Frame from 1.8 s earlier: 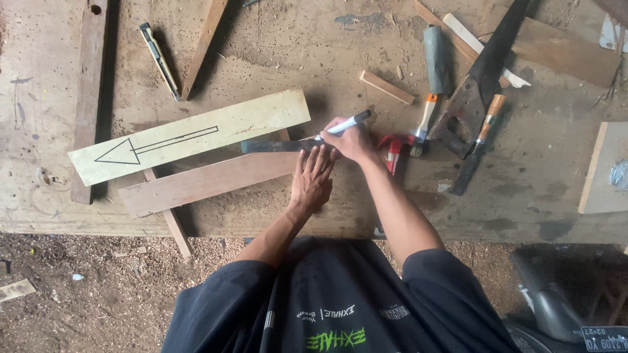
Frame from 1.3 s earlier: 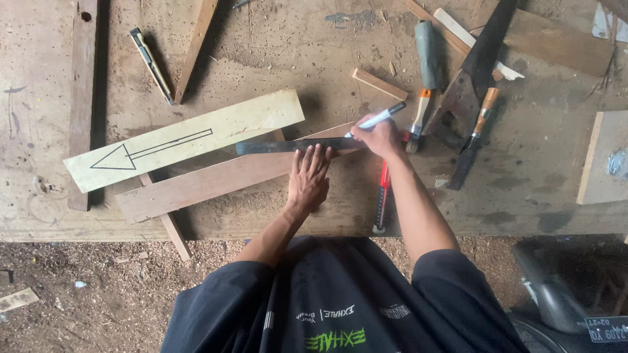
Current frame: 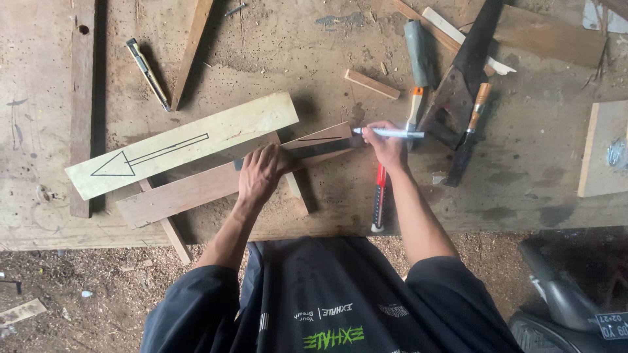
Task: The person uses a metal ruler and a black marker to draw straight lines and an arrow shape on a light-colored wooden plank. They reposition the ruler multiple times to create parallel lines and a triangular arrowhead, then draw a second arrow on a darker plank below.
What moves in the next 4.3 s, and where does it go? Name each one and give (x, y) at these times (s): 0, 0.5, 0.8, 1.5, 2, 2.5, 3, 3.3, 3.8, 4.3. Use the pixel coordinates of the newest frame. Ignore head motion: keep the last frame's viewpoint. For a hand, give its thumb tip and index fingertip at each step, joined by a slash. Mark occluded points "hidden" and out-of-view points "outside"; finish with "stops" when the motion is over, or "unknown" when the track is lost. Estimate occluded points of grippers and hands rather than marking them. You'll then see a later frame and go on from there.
dark metal ruler: (298, 153) (298, 167) stops
white marker with black cap: (389, 133) (367, 149) (358, 156) (354, 155) (354, 154) (353, 155) (368, 138) (369, 133) (369, 133) (341, 130)
left hand: (286, 171)/(277, 142) (288, 180)/(290, 165) (295, 178)/(294, 164) (292, 182)/(289, 166) (291, 181)/(288, 164) (322, 188)/(319, 161) (333, 184)/(323, 150) stops
right hand: (365, 131)/(368, 129) (351, 146)/(357, 132) (344, 154)/(351, 141) (342, 154)/(348, 141) (342, 151)/(348, 140) (344, 152)/(345, 139) (357, 128)/(346, 127) (350, 129)/(351, 132) (348, 129)/(350, 133) (326, 134)/(329, 135)

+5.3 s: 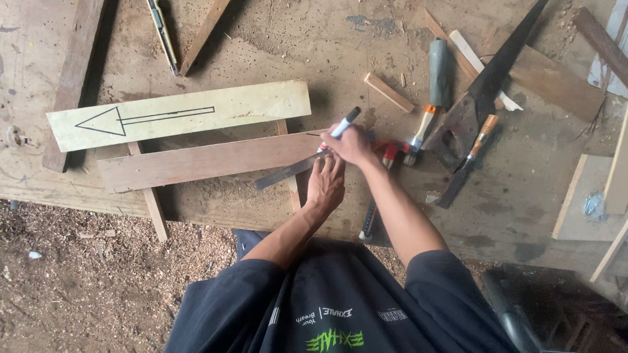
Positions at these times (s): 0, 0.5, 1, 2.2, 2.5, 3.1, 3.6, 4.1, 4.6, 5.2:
dark metal ruler: (306, 163) (307, 163) (307, 164) (305, 164) (310, 162) (293, 143) (298, 151) stops
white marker with black cap: (339, 130) (372, 119) (365, 120) (351, 120) (384, 134) (383, 153) (338, 169) stops
left hand: (338, 186)/(337, 164) (337, 181)/(340, 150) (337, 182)/(340, 150) (331, 180)/(338, 157) (292, 178)/(283, 166) (287, 182)/(285, 187) (302, 177)/(295, 189) (301, 178)/(298, 189) stops
right hand: (325, 135)/(328, 140) (356, 123)/(359, 127) (348, 124)/(351, 129) (332, 121)/(330, 125) (367, 129)/(364, 131) (367, 147)/(364, 141) (326, 163)/(327, 150) stops

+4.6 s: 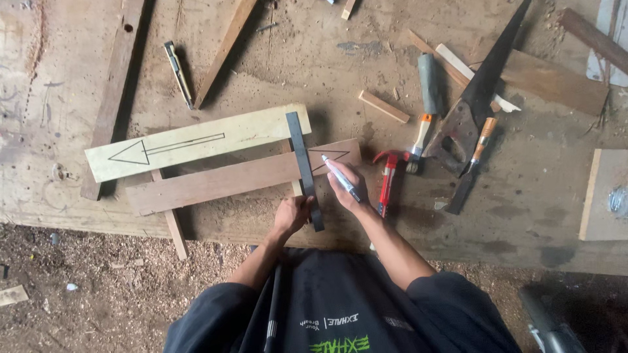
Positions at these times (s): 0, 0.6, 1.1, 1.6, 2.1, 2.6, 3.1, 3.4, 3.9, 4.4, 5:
white marker with black cap: (341, 178) (340, 181) (341, 181) (343, 172) (343, 174) (339, 165) (340, 167) (337, 165) (334, 164) (334, 165) (341, 169)
left hand: (312, 197)/(310, 209) (311, 196)/(308, 210) (312, 198)/(307, 209) (304, 187)/(291, 170) (304, 186)/(300, 146) (308, 185)/(301, 146) (312, 182)/(302, 147) stops
right hand: (330, 175)/(329, 162) (329, 176)/(328, 164) (328, 177)/(328, 164) (329, 167)/(329, 155) (331, 170)/(331, 158) (326, 162)/(326, 153) (327, 164)/(326, 155) (324, 162)/(324, 153) (321, 160)/(321, 151) (321, 161)/(322, 152) (323, 168)/(323, 166)

